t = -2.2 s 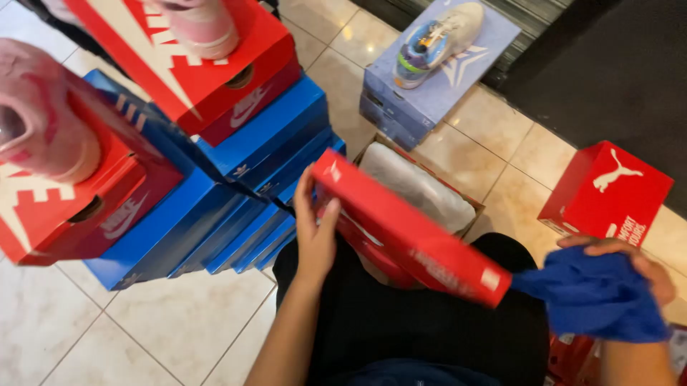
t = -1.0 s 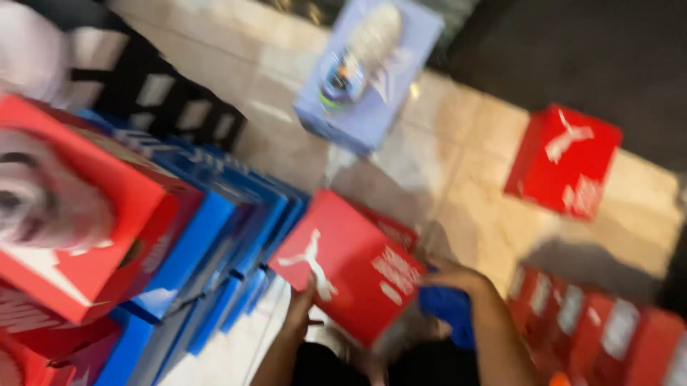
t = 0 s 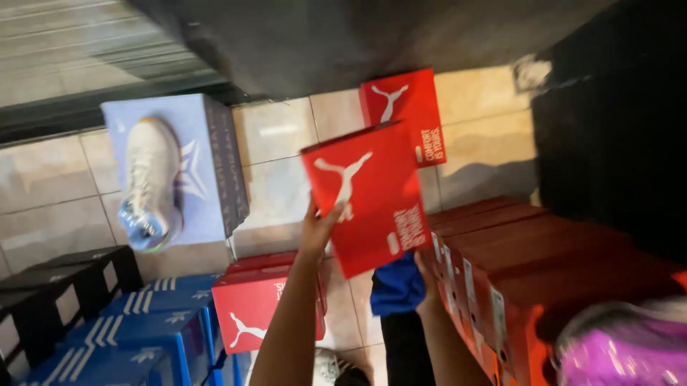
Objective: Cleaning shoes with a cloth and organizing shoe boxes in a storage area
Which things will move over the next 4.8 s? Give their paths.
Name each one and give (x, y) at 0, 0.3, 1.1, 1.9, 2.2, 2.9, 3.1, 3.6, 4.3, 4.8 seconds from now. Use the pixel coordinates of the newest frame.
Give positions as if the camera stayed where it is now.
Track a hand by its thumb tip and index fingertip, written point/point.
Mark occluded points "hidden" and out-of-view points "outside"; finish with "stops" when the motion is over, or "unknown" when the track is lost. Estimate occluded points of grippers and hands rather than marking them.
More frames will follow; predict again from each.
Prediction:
blue cleaning cloth: (397, 285) (404, 222) (403, 197) (387, 201) (354, 248) (278, 319) (263, 283) (267, 274) (246, 272) (309, 262)
red Puma shoe box: (367, 199) (404, 152) (400, 128) (384, 125) stops
left hand: (347, 204)/(319, 190) (385, 150)/(358, 144) (380, 126)/(361, 128) (341, 179)/(341, 173) (285, 286)/(282, 279) (229, 309)/(219, 302) (233, 309)/(226, 303) (229, 304)/(228, 296) (239, 302)/(225, 300) (238, 300)/(224, 300)
right hand: (414, 262)/(412, 253) (429, 197)/(425, 207) (425, 173)/(424, 173) (409, 182)/(400, 185) (363, 224)/(367, 213) (272, 343)/(250, 333) (255, 298)/(234, 283) (265, 288)/(240, 277) (218, 288)/(220, 264) (284, 268)/(292, 252)

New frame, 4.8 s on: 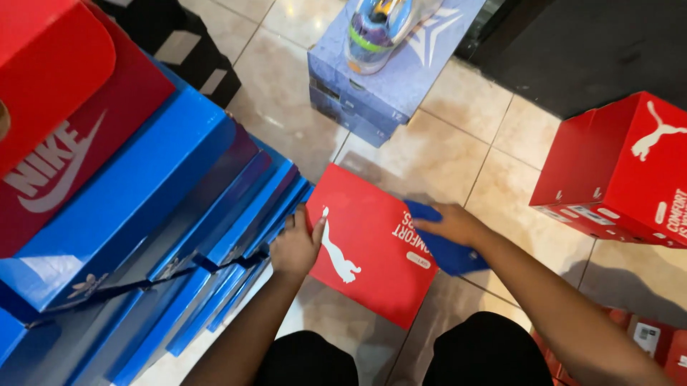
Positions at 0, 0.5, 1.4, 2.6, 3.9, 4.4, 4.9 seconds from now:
blue cleaning cloth: (445, 244) (360, 259) (424, 257) (371, 246) (315, 247) (337, 260) (337, 236)
red Puma shoe box: (370, 244) (370, 244) (370, 244) (370, 244) (380, 233) (378, 222) (378, 224)
left hand: (321, 221)/(301, 209) (307, 218)/(301, 211) (311, 215)/(306, 211) (318, 218)/(311, 214) (305, 239)/(295, 234) (344, 258)/(334, 240) (345, 241)/(329, 229)
right hand: (414, 226)/(425, 220) (325, 277)/(320, 237) (420, 231)/(452, 223) (343, 246)/(377, 217) (378, 240)/(402, 213) (378, 230)/(406, 208) (380, 233)/(406, 210)

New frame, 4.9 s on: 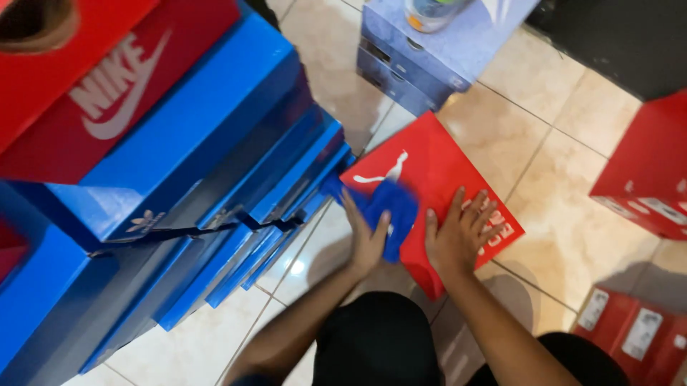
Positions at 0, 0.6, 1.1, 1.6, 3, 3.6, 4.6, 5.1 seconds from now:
blue cleaning cloth: (381, 212) (420, 207) (469, 182) (496, 190) (318, 215) (347, 245) (365, 252) (369, 263)
red Puma shoe box: (432, 204) (462, 208) (476, 224) (467, 218) (397, 264) (392, 277) (396, 277) (396, 282)
left hand: (390, 218)/(373, 204) (422, 199)/(414, 178) (414, 170)/(406, 134) (406, 170)/(399, 136) (265, 184)/(252, 166) (271, 180)/(256, 159) (277, 181)/(263, 161) (284, 191)/(271, 168)
right hand: (431, 214)/(464, 192) (447, 231)/(485, 191) (486, 197)/(490, 185) (468, 185)/(494, 189) (299, 220)/(307, 198) (332, 242)/(335, 209) (365, 262)/(361, 224) (369, 286)/(358, 243)

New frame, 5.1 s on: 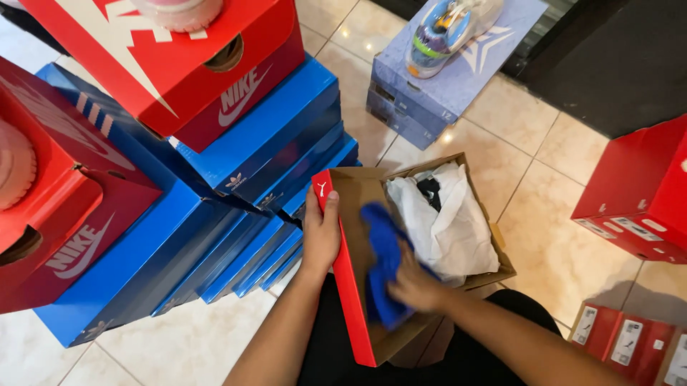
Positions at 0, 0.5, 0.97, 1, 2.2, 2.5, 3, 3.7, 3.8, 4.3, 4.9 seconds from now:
blue cleaning cloth: (386, 264) (403, 310) (516, 311) (497, 296) outside outside outside outside outside outside (542, 273)
red Puma shoe box: (413, 244) (422, 251) (455, 227) (451, 229) outside outside outside outside outside outside outside
left hand: (333, 198)/(320, 184) (347, 199)/(335, 181) (417, 187)/(405, 165) (415, 190)/(403, 168) outside outside outside outside outside (603, 224)/(579, 225) (421, 278)/(415, 276)
right hand: (386, 283)/(378, 247) (426, 313)/(413, 288) (523, 258)/(536, 261) (512, 259)/(533, 262) outside outside outside outside outside outside (567, 255)/(577, 250)

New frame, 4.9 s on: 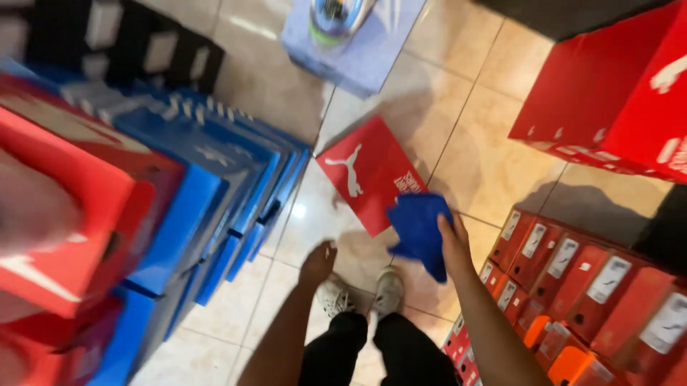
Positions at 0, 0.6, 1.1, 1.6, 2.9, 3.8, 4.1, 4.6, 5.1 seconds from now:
blue cleaning cloth: (421, 231) (361, 220) (357, 190) (355, 178) (404, 164) (415, 209) (429, 180) (356, 148) (350, 122)
red Puma shoe box: (371, 175) (375, 169) (380, 178) (379, 183) (381, 191) (383, 189) (380, 188) (396, 201) (379, 199)
left hand: (337, 246)/(336, 241) (329, 158)/(323, 144) (326, 165)/(324, 156) (323, 172)/(314, 158) (333, 167)/(326, 162) (335, 173)/(327, 167) (335, 173)/(327, 166) (348, 184)/(331, 165) (372, 138)/(359, 119)
right hand: (437, 215)/(451, 202) (375, 233)/(361, 216) (370, 208)/(358, 188) (370, 196)/(360, 176) (386, 190)/(396, 165) (397, 233)/(411, 209) (415, 180)/(430, 166) (347, 174)/(353, 146) (393, 195)/(408, 172)

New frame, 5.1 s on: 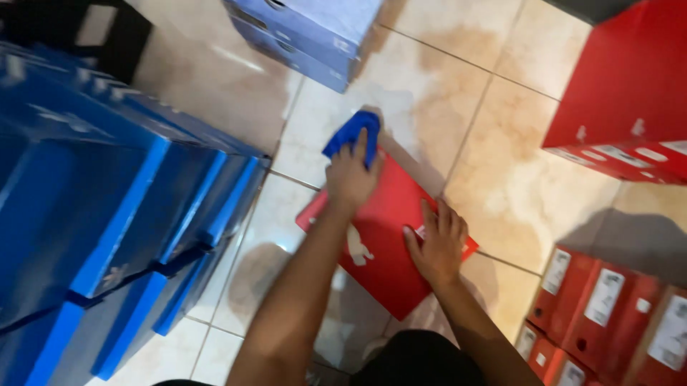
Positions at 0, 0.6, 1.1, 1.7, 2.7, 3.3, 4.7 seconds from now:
blue cleaning cloth: (354, 137) (305, 190) (315, 196) (338, 215) (439, 245) (373, 272) (321, 154)
red Puma shoe box: (386, 234) (392, 232) (393, 233) (411, 219) (406, 218) (410, 228) (360, 206)
left hand: (381, 158)/(366, 135) (325, 232)/(319, 207) (347, 235)/(337, 213) (345, 234)/(346, 220) (375, 210)/(374, 186) (376, 204)/(357, 170) (272, 141)/(282, 132)
right hand: (404, 231)/(423, 203) (404, 228)/(422, 203) (408, 229)/(425, 204) (419, 227)/(457, 207) (385, 270)/(395, 239) (338, 296)/(328, 288) (293, 204)/(302, 165)

